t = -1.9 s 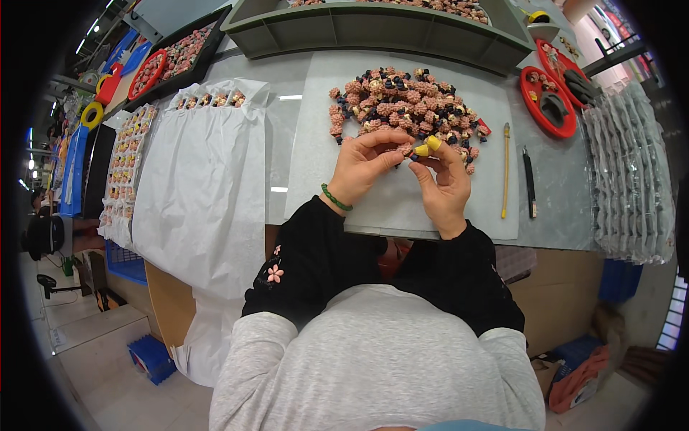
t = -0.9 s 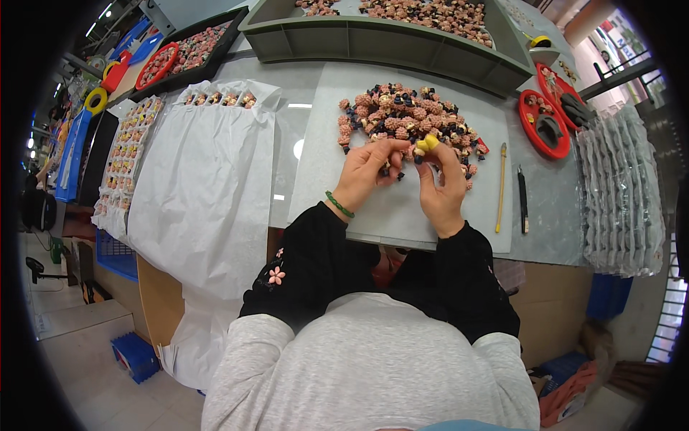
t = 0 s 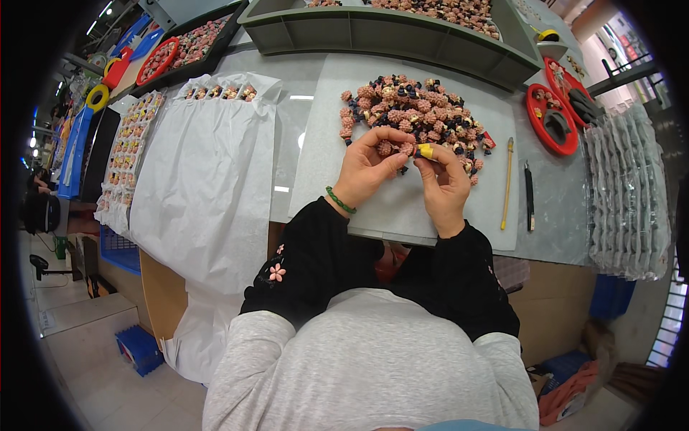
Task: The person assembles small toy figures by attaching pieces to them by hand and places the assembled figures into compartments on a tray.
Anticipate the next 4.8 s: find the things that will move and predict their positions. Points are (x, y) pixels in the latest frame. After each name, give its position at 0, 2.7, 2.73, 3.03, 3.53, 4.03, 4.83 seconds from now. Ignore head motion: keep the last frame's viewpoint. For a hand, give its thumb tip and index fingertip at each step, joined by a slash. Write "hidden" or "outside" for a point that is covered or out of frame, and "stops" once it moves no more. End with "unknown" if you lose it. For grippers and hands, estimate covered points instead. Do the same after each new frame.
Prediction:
pink-haired toy figure: (411, 150) (190, 94) (192, 93) (190, 96) (187, 101) (183, 107) (183, 107)
pink-haired toy figure: hidden hidden hidden (347, 123) (347, 123) (347, 122) (417, 148)
left hand: (405, 155)/(406, 138) (197, 99)/(191, 95) (198, 99)/(193, 95) (211, 98)/(192, 93) (205, 86)/(188, 79) (352, 128)/(338, 128) (407, 146)/(413, 135)
right hand: (419, 162)/(425, 149) (438, 160)/(431, 152) (438, 160)/(430, 152) (436, 160)/(429, 158) (429, 159)/(424, 156) (427, 162)/(422, 159) (419, 162)/(433, 142)

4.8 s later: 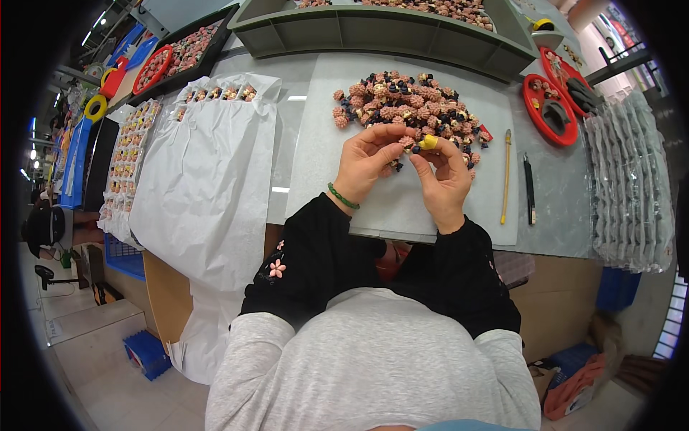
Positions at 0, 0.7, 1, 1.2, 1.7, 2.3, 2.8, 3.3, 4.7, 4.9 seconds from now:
pink-haired toy figure: (410, 144) (380, 129) (379, 147) hidden hidden hidden hidden hidden hidden hidden
pink-haired toy figure: hidden hidden (410, 122) (398, 143) (405, 145) (401, 145) (382, 112) (182, 94) (189, 115) (189, 115)
pink-haired toy figure: hidden hidden hidden hidden hidden hidden hidden hidden (362, 132) (401, 148)
left hand: (401, 143)/(407, 132) (367, 121)/(381, 110) (370, 121)/(384, 114) (391, 136)/(399, 129) (396, 147)/(406, 131) (402, 148)/(409, 131) (416, 125)/(416, 93) (197, 90)/(188, 80) (366, 141)/(367, 128) (395, 149)/(403, 138)
right hand: (414, 159)/(427, 138) (416, 122)/(412, 99) (419, 130)/(419, 115) (412, 152)/(419, 135) (416, 157)/(428, 136) (415, 157)/(420, 148) (434, 149)/(430, 146) (435, 152)/(428, 147) (411, 156)/(416, 144) (404, 159)/(411, 138)

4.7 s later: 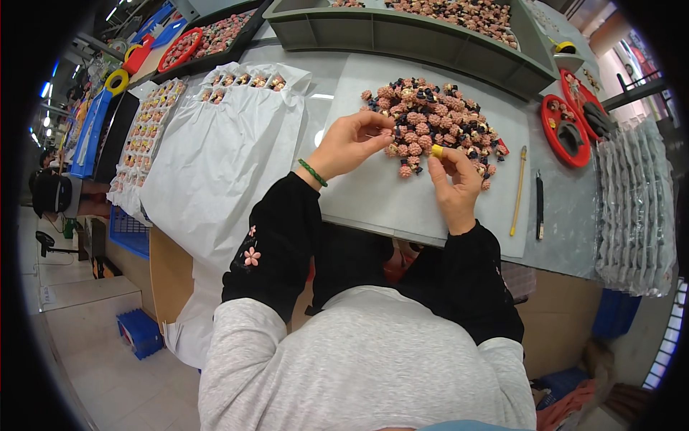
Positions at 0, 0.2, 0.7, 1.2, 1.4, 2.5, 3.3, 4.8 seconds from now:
pink-haired toy figure: (386, 133) (423, 152) (426, 146) (392, 152) (385, 146) (398, 150) hidden hidden
left hand: (390, 142)/(392, 129) (417, 152)/(426, 143) (411, 147)/(419, 134) (391, 128)/(399, 116) (406, 141)/(410, 134) (420, 160)/(424, 140) (418, 158)/(424, 130) (254, 89)/(233, 83)
right hand: (432, 160)/(437, 150) (425, 163)/(433, 144) (426, 163)/(441, 144) (422, 171)/(427, 157) (425, 168)/(432, 153) (427, 166)/(437, 145) (425, 167)/(435, 155) (420, 165)/(428, 153)

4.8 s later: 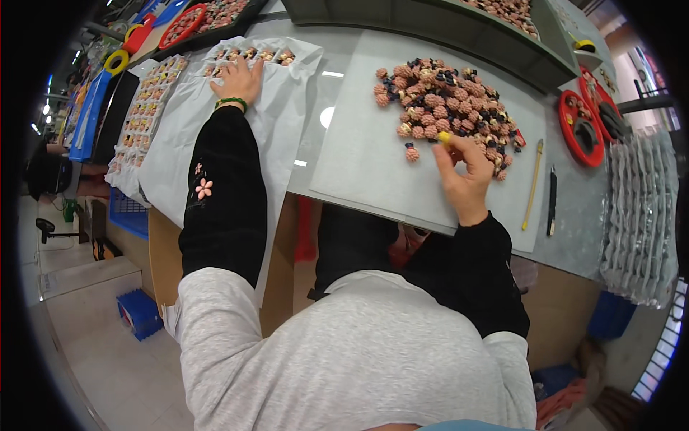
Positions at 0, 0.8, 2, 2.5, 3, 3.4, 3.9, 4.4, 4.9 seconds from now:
pink-haired toy figure: (447, 149) (456, 151) (412, 118) (405, 123) (405, 127) (411, 128) (419, 131) (420, 131) (425, 128)
pink-haired toy figure: hidden hidden (443, 127) (437, 128) (433, 132) (448, 142) (448, 134) (445, 134) (445, 145)
left hand: (260, 64)/(238, 57) (453, 151)/(462, 140) (399, 104)/(408, 91) (424, 123)/(428, 112) (427, 124)/(429, 115) (440, 138)/(449, 130) (435, 138)/(439, 129) (437, 137)/(440, 124) (430, 128)/(437, 117)
right hand: (437, 150)/(445, 137) (465, 141)/(466, 123) (449, 138)/(452, 119) (447, 138)/(452, 123) (438, 146)/(442, 133) (452, 144)/(462, 123) (446, 145)/(460, 128) (446, 147)/(469, 121) (455, 146)/(460, 136)

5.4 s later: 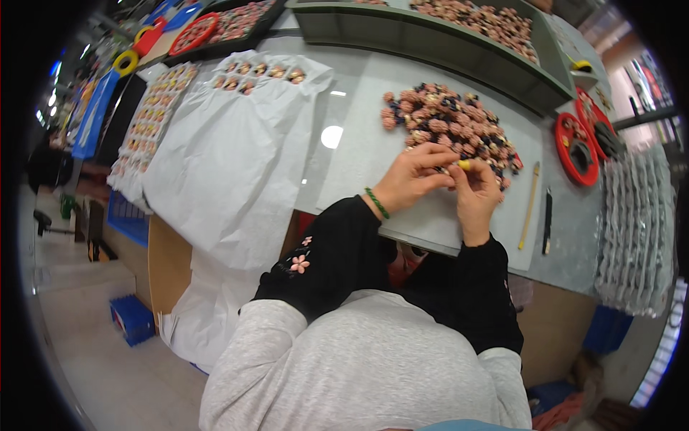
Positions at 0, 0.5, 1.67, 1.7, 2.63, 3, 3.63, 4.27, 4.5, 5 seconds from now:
pink-haired toy figure: (452, 168) (337, 26) (266, 92) stops
pink-haired toy figure: hidden (432, 178) (434, 172) (434, 171) (443, 162) (425, 153) (420, 158) (415, 163) stops
pink-haired toy figure: hidden hidden hidden hidden hidden (462, 155) (444, 159) stops
left hand: (447, 180)/(456, 157) (362, 39)/(355, 11) (327, 87)/(316, 67) (346, 91)/(342, 71) (433, 159)/(436, 143) (425, 148)/(428, 133) (431, 156)/(440, 145) (439, 167)/(439, 151) (438, 171)/(440, 151) (432, 159)/(440, 150)
right hand: (455, 168)/(461, 163) (470, 163)/(462, 158) (430, 178)/(434, 165) (431, 177)/(435, 165) (443, 174)/(464, 151) (454, 164)/(469, 147) (447, 164)/(460, 140) (450, 171)/(462, 150) stops

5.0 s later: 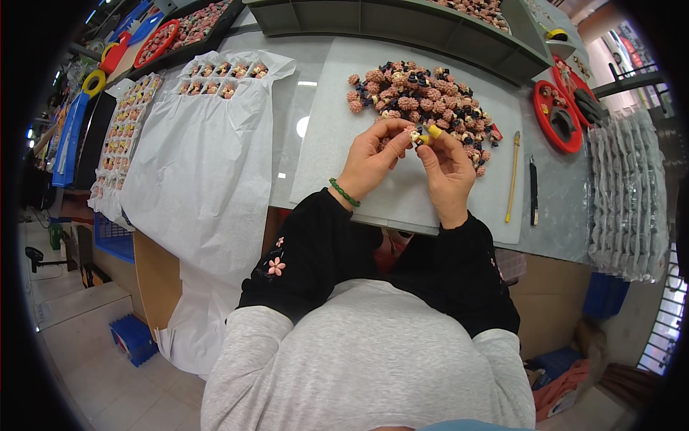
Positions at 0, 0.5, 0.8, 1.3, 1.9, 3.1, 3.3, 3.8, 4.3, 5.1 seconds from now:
pink-haired toy figure: (385, 144) hidden hidden hidden hidden (394, 143) (384, 141) (531, 249) (541, 305) hidden
pink-haired toy figure: (416, 138) (413, 138) (415, 138) (410, 142) (411, 143) (450, 147) (500, 219) (452, 360) hidden hidden
left hand: (404, 138)/(412, 128) (403, 139)/(411, 127) (404, 136)/(410, 129) (404, 134)/(411, 132) (404, 132)/(411, 133) (390, 144)/(395, 127) (385, 128)/(392, 120) (543, 245)/(545, 240) (554, 305)/(554, 300) (445, 262)/(453, 248)
right hand: (422, 151)/(433, 128) (420, 152)/(432, 129) (419, 152)/(431, 127) (417, 153)/(431, 130) (419, 154)/(432, 131) (439, 147)/(453, 136) (487, 221)/(505, 214) (459, 361)/(455, 357) outside/(357, 427) (504, 282)/(505, 272)

